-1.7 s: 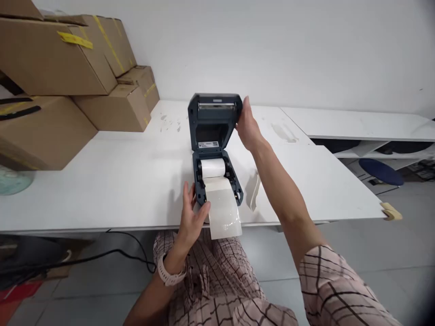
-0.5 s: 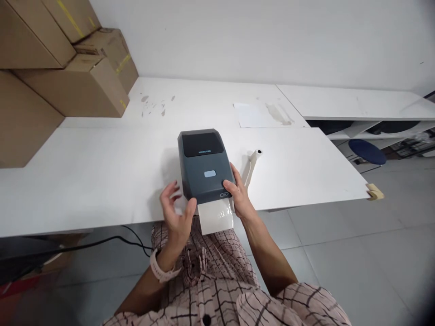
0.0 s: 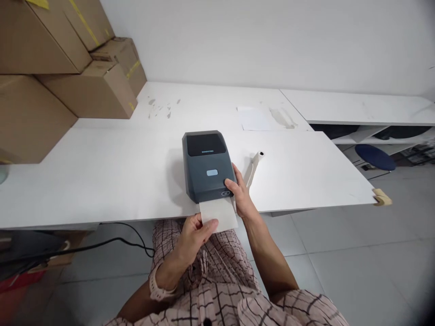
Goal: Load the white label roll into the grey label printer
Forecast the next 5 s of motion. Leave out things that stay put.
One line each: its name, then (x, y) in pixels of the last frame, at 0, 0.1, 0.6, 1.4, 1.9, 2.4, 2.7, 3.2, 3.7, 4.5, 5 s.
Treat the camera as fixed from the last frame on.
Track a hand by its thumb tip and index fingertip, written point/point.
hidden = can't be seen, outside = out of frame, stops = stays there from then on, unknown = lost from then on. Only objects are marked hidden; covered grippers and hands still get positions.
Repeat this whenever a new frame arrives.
grey label printer: (209, 166) (209, 165) (206, 163) (206, 159) (206, 149) stops
large white label roll: (200, 159) (200, 159) (200, 159) (200, 159) (200, 159) (201, 157) (200, 156) (240, 132) (235, 139) stops
thin white paper roll: (258, 159) (258, 159) (258, 159) (258, 159) (258, 159) (258, 159) (258, 159) (258, 159) (258, 159) (204, 165) (205, 166)
left hand: (220, 218)/(208, 232) (215, 221)/(206, 237) (201, 196)/(183, 172) (177, 164)/(178, 147) (195, 164)/(183, 141) (194, 164)/(176, 139) (194, 164)/(176, 140) (194, 164)/(178, 140) (195, 164)/(179, 140) (194, 165)/(182, 140) (197, 163)/(183, 140)
right hand: (225, 177)/(229, 162) (224, 177)/(233, 158) (206, 186)/(204, 171) (240, 166)/(253, 132) (207, 94)/(231, 51) (205, 165)/(192, 146) (207, 169)/(189, 137) (237, 140)/(242, 119) (264, 159)/(259, 142) (200, 165)/(195, 161) (213, 225)/(205, 187)

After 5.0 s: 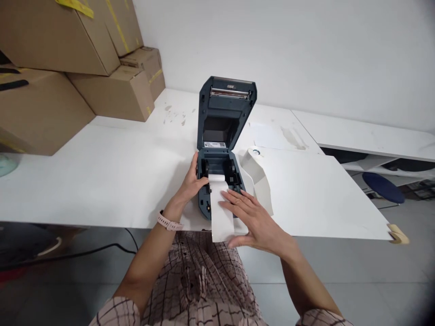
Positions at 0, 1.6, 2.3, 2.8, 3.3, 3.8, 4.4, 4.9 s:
grey label printer: (220, 161) (224, 175) (222, 179) (221, 180) (226, 179) (224, 172) (220, 160) (220, 160)
thin white paper roll: (217, 179) (217, 179) (217, 179) (217, 179) (217, 179) (217, 179) (216, 181) (325, 188)
right hand: (225, 247)/(218, 204) (257, 166)/(248, 153) (242, 188)/(240, 172) (243, 187)/(244, 171) (223, 202)/(223, 184) (272, 173)/(273, 147) (212, 181)/(206, 179) (316, 193)/(308, 179)

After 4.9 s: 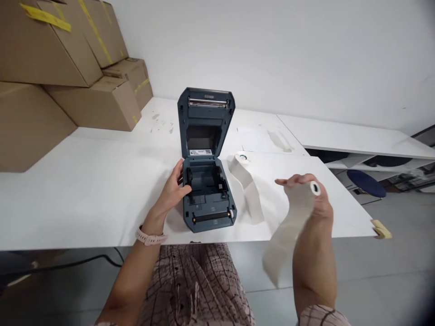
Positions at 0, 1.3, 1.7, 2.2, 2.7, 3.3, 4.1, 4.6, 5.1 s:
grey label printer: (205, 169) (205, 169) (205, 169) (205, 169) (205, 169) (205, 169) (210, 183) (207, 188) (208, 188)
large white label roll: (240, 163) (244, 151) (204, 180) stops
thin white paper roll: (306, 191) (259, 180) stops
left hand: (193, 185)/(183, 158) (195, 184)/(186, 157) (193, 185)/(184, 157) (195, 184)/(186, 158) (196, 185)/(187, 158) (195, 181)/(186, 158) (171, 167)/(176, 159) (199, 203)/(180, 177) (215, 248)/(211, 257)
right hand: (298, 196)/(292, 183) (238, 156)/(232, 140) (201, 192)/(193, 176) (206, 230)/(199, 205) (208, 225)/(204, 209) (204, 238)/(199, 210) (242, 171)/(227, 160) (228, 201)/(228, 181) (229, 202)/(228, 180)

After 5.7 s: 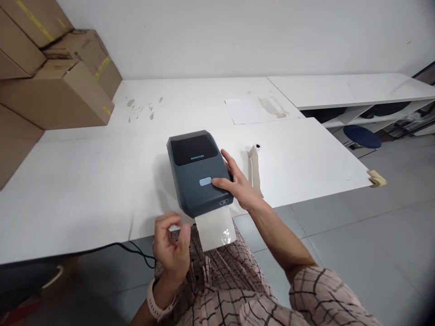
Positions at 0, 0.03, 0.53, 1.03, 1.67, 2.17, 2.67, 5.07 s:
grey label printer: (200, 173) (200, 173) (201, 173) (201, 173) (192, 151) (189, 153) stops
large white label roll: (194, 164) (194, 164) (194, 164) (194, 164) (194, 164) (194, 164) (203, 162) (234, 146)
left hand: (187, 220)/(183, 217) (182, 219)/(177, 207) (204, 207)/(172, 178) (169, 217)/(170, 184) (187, 169)/(167, 139) (186, 171)/(164, 142) (185, 172)/(163, 143) unknown
right hand: (214, 178)/(221, 149) (211, 178)/(221, 147) (206, 177)/(218, 143) (235, 188)/(225, 166) (199, 101)/(203, 89) (196, 145)/(195, 125) (209, 176)/(182, 144) (212, 203)/(199, 202)

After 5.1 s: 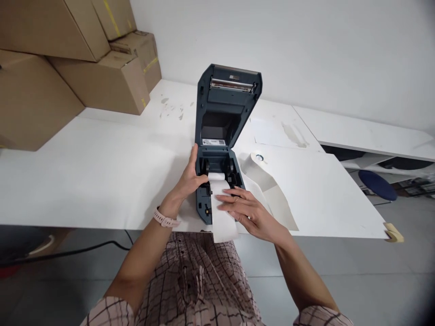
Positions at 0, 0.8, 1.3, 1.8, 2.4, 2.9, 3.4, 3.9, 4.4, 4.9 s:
grey label printer: (219, 160) (219, 160) (224, 168) (220, 180) (223, 183) (227, 185) (228, 184) (230, 181) (231, 177) (230, 162)
right hand: (229, 213)/(217, 209) (279, 135)/(272, 116) (287, 124)/(251, 122) (243, 188)/(237, 170) (244, 195)/(248, 175) (246, 199)/(251, 178) (226, 209)/(227, 203) (227, 205)/(228, 206) (273, 208)/(270, 183) (272, 137)/(278, 113)

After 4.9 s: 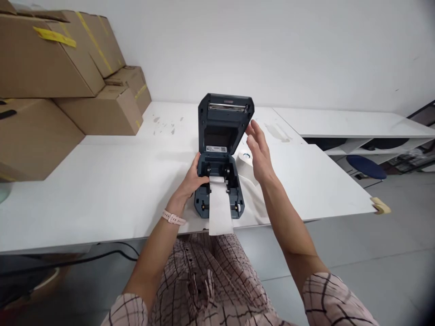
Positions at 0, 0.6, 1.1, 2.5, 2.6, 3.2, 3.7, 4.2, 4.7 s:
large white label roll: (244, 161) (244, 161) (244, 161) (244, 160) (244, 160) (217, 172) stops
thin white paper roll: (217, 180) (217, 180) (218, 181) hidden hidden (263, 171) stops
left hand: (211, 179)/(199, 152) (209, 177)/(196, 154) (205, 180)/(195, 155) (206, 179)/(195, 154) (207, 179)/(195, 155) (207, 180)/(196, 155) (207, 179)/(197, 156) (208, 178)/(198, 156) (191, 162)/(195, 157)
right hand: (248, 137)/(251, 117) (230, 141)/(238, 118) (220, 182)/(209, 185) (247, 167)/(239, 154) (245, 166)/(241, 152) (223, 183)/(209, 168) (219, 190)/(209, 177) (226, 202)/(216, 188) (256, 103)/(237, 94)

